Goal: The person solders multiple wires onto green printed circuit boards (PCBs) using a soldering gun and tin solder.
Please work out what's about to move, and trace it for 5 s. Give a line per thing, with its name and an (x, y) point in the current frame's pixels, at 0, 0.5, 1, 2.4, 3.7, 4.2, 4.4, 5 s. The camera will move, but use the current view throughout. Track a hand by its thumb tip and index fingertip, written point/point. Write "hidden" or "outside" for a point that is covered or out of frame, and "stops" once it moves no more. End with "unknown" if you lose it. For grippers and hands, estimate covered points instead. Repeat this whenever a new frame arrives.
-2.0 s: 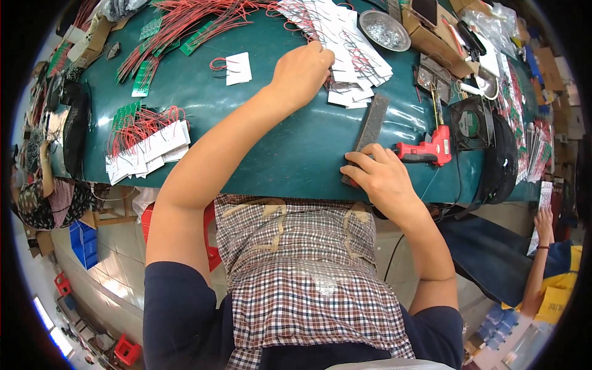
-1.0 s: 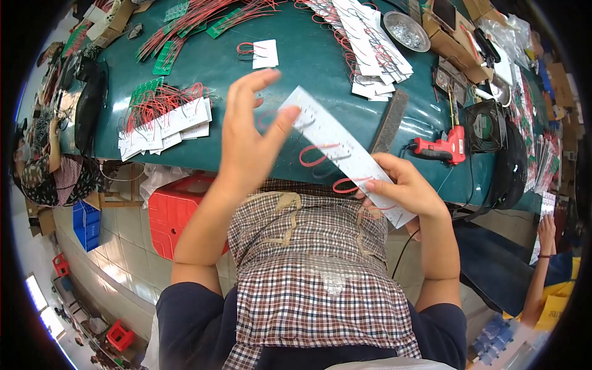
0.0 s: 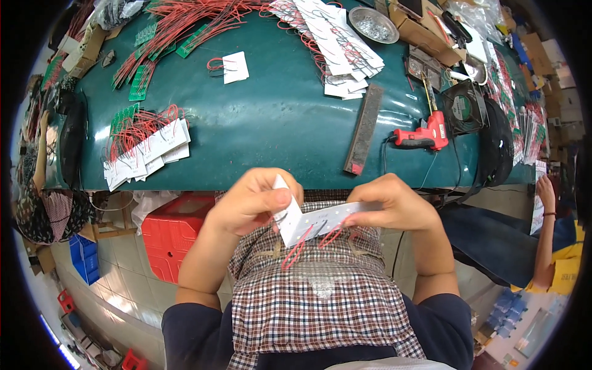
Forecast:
white LED board strip with wire loops: (314, 220) (319, 188) (320, 175) (296, 183) (236, 60) stops
white LED board strip with wire loops: (327, 39) (327, 39) (327, 39) (327, 39) (327, 39) (327, 39) (329, 40) (310, 15)
left hand: (284, 195)/(291, 202) (281, 165)/(291, 172) (292, 164)/(287, 159) (282, 175)/(273, 162) (230, 54)/(228, 38) (325, 67)/(330, 61) (324, 67)/(321, 51) (294, 29)/(290, 23)
right hand: (350, 227)/(351, 215) (341, 204)/(347, 191) (352, 186)/(362, 182) (316, 188)/(334, 188) (368, 157)/(374, 160) (357, 168)/(350, 156) stops

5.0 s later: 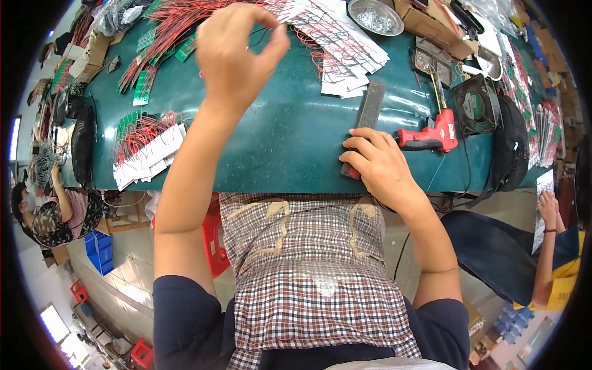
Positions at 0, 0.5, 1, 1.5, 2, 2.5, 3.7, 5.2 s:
white LED board strip with wire loops: (296, 11) (299, 134) (304, 123) (307, 122) (306, 121) (305, 130) stops
green circuit board with red wires: (187, 48) (187, 48) hidden hidden hidden (194, 41) (270, 158) (268, 155)
red soldering gun: (442, 133) (442, 133) (442, 133) (442, 133) (442, 133) (442, 133) (445, 195) (418, 205)
left hand: (278, 29)/(271, 24) (307, 198)/(307, 192) (323, 189)/(318, 147) (322, 194)/(318, 151) (342, 196)/(323, 150) (189, 59)/(185, 56) (265, 172)/(255, 170) (261, 168)/(256, 157)
right hand: (357, 166)/(351, 156) (366, 160)/(354, 154) (361, 151)/(343, 145) (358, 150)/(340, 142) (449, 159)/(441, 153) (464, 147)/(443, 140) (413, 216)/(427, 173) (386, 229)/(396, 192)

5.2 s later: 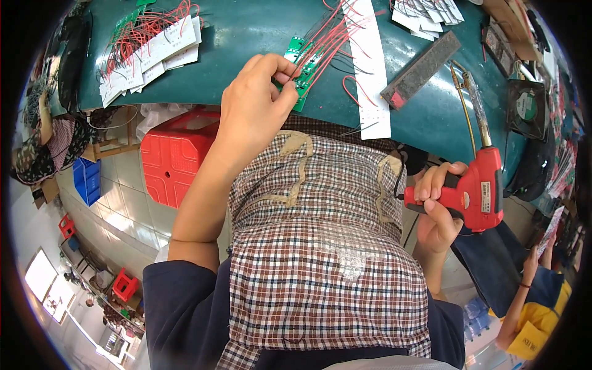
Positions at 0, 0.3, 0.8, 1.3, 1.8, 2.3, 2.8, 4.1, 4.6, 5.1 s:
red soldering gun: (479, 190) (478, 192) (450, 213) (420, 214) (418, 213) (426, 219) (422, 221) (442, 218) (448, 210) (441, 96)
left hand: (290, 87)/(286, 72) (314, 67)/(307, 59) (345, 113)/(331, 112) (341, 115)/(331, 114) (342, 114)/(331, 115) (342, 113)/(334, 109) (343, 119)/(334, 118) (301, 76)/(287, 72) (285, 70)/(276, 64) (299, 33)/(299, 32)
right hand: (430, 202)/(451, 163) (426, 203)/(448, 165) (418, 229)/(431, 178) (387, 210)/(396, 202) (388, 206)/(397, 199) (391, 213)/(401, 204) (389, 216)/(398, 211) (407, 209)/(412, 203) (410, 203)/(418, 191) (373, 126)/(398, 62)

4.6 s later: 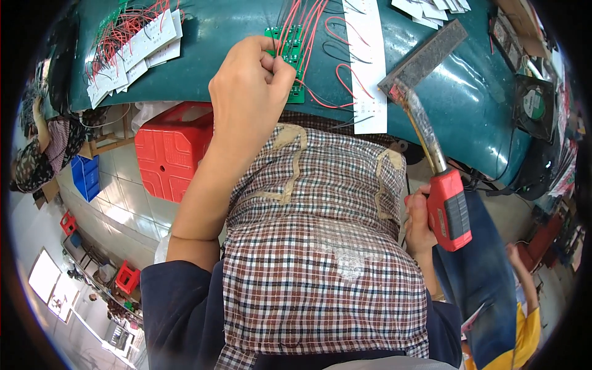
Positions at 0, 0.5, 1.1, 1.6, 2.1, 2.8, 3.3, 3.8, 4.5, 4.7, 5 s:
green circuit board with red wires: (285, 65) (293, 60) (295, 42) (288, 35) (288, 35) (288, 35) (288, 35) (288, 35) (288, 35) (288, 35) (297, 74)
red soldering gun: (449, 208) (449, 94) (440, 122) (444, 198) (433, 188) (443, 198) (438, 199) (436, 201) (480, 194) stops
left hand: (280, 61)/(271, 54) (295, 23)/(295, 21) (352, 61)/(340, 57) (345, 62)/(333, 62) (341, 62)/(327, 61) (342, 62)/(330, 60) (343, 69)/(337, 65) (343, 71)/(337, 67) (275, 33)/(269, 30) (299, 53)/(282, 49) (301, 55)/(283, 51)
right hand: (410, 198)/(418, 187) (375, 123)/(404, 56) (381, 139)/(406, 87) (403, 187)/(415, 178) (395, 180)/(405, 174) (402, 185)/(414, 178) (399, 190)/(409, 182) (398, 192)/(407, 187) (442, 176)/(449, 166) (443, 172)/(449, 160) (443, 172)/(448, 161)

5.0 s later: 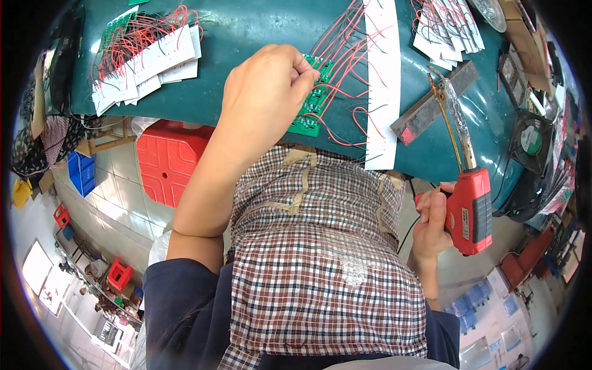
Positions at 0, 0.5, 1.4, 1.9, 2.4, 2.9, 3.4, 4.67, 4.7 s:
white LED board strip with wire loops: (384, 74) (384, 74) (399, 75) stops
green circuit board with red wires: (309, 96) (303, 93) (312, 90) (318, 122) (320, 127) stops
red soldering gun: (470, 211) (500, 159) (452, 45) (440, 95) (489, 172) (465, 173) (470, 179) (461, 189) (464, 190)
left hand: (313, 77)/(296, 72) (288, 68)/(284, 59) (298, 41)/(295, 33) (371, 53)/(353, 48) (373, 53)/(354, 52) (372, 53)/(357, 53) (373, 55)/(357, 52) (367, 59)/(356, 56) (367, 59)/(356, 56)
right hand: (436, 193)/(442, 183) (436, 154)/(467, 116) (396, 71)/(413, 39) (384, 125)/(421, 76) (444, 168)/(457, 147) (426, 169)/(434, 163) (431, 173)/(441, 162) (423, 181)/(427, 178) (425, 181)/(430, 179)

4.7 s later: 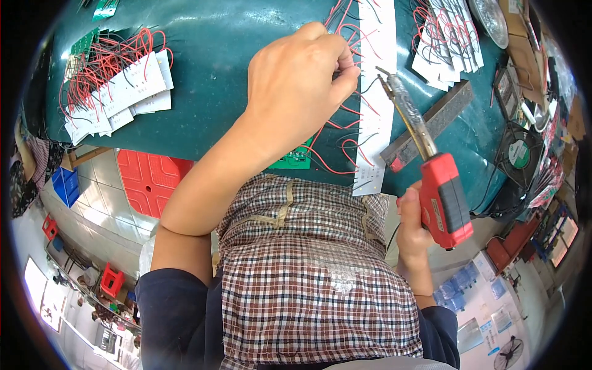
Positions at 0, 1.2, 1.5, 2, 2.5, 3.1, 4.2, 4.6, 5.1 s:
green circuit board with red wires: (293, 154) (293, 154) (293, 154) (293, 154) (286, 112) (286, 124) (269, 84) stops
red soldering gun: (445, 200) (467, 213) (463, 193) (420, 160) (414, 158) (412, 162) (410, 215) (407, 214) (417, 220)
left hand: (349, 69)/(337, 66) (354, 100)/(347, 89) (334, 159)/(332, 154) (286, 95)/(285, 87) (291, 70)/(270, 66) (296, 54)/(301, 44) (334, 109)/(325, 109) (332, 107)/(325, 107) (335, 107)/(330, 101)
right hand: (407, 190)/(411, 188) (434, 197)/(439, 193) (402, 188)/(425, 161) (362, 174)/(403, 121) (354, 173)/(404, 127) (352, 176)/(385, 129) (374, 210)/(381, 205) (372, 208)/(380, 201) (379, 212)/(387, 204)

